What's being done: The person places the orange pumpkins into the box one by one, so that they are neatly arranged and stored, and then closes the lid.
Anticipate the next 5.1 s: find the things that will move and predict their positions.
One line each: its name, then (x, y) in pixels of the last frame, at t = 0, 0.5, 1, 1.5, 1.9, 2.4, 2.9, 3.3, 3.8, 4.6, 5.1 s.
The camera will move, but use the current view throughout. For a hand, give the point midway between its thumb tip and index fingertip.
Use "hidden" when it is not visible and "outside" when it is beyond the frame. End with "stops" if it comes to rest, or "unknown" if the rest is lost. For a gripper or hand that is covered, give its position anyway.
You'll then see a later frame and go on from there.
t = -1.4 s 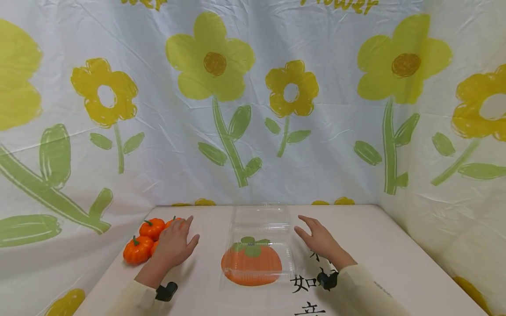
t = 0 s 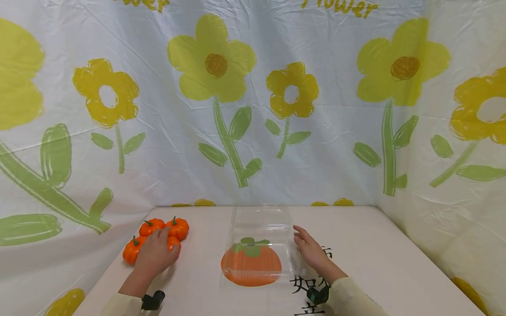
small orange pumpkin: (169, 246) (169, 246) (169, 246) (170, 246) (173, 246) (180, 244) (192, 242) (202, 241) (210, 238) (225, 238) (236, 239)
left hand: (172, 239) (170, 241) (168, 242) (169, 246) (172, 247) (179, 244) (193, 240) (202, 239) (211, 237) (227, 237) (238, 237)

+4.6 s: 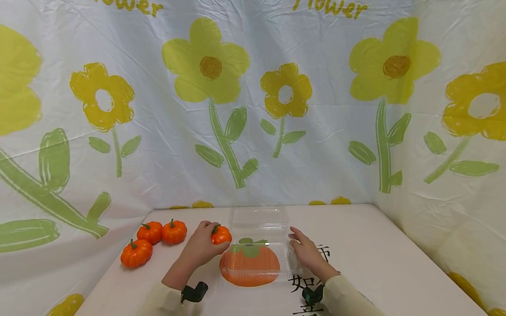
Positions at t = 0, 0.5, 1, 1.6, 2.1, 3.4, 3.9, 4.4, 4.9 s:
small orange pumpkin: (221, 236) (232, 237) (242, 239) (254, 244) (264, 249) (280, 259) stops
left hand: (224, 237) (236, 237) (246, 239) (258, 245) (267, 248) (284, 259) (288, 261) (288, 259) (278, 254)

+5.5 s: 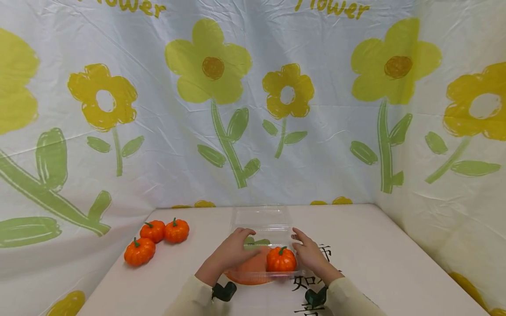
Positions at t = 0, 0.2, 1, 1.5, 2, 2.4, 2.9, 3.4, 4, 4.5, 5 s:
left hand: (261, 244) (253, 242) (222, 238) (205, 236) (187, 234) (175, 233) (163, 233) (152, 234) (141, 235) (137, 238) (138, 243)

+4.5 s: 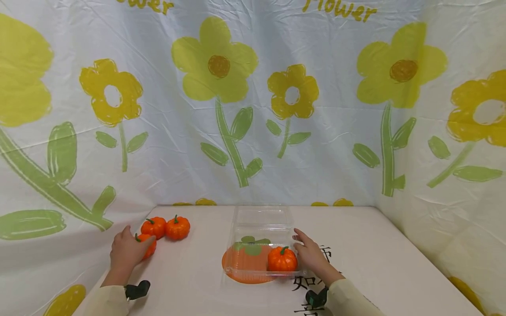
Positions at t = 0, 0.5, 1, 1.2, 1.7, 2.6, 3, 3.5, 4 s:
small orange pumpkin: (143, 247) (143, 246) (145, 246) (145, 246) (145, 247) (152, 242) (160, 238) (170, 235) (183, 236)
left hand: (139, 234) (139, 239) (139, 244) (141, 246) (140, 247) (149, 240) (158, 235) (169, 232) (180, 234)

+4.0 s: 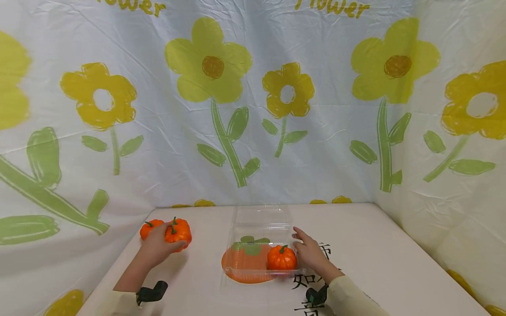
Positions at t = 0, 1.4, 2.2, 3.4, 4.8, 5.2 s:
small orange pumpkin: (178, 236) (218, 237) (236, 241) (250, 255) stops
left hand: (178, 234) (220, 233) (239, 238) (255, 256) stops

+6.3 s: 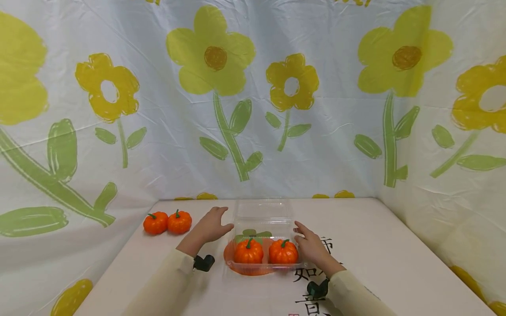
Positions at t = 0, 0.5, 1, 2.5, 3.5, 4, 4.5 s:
small orange pumpkin: (179, 222) (179, 222) (179, 222) (179, 222) (182, 220) (185, 217) (190, 215)
left hand: (231, 219) (216, 214) (202, 213) (180, 218) (183, 223) (185, 220) (192, 216)

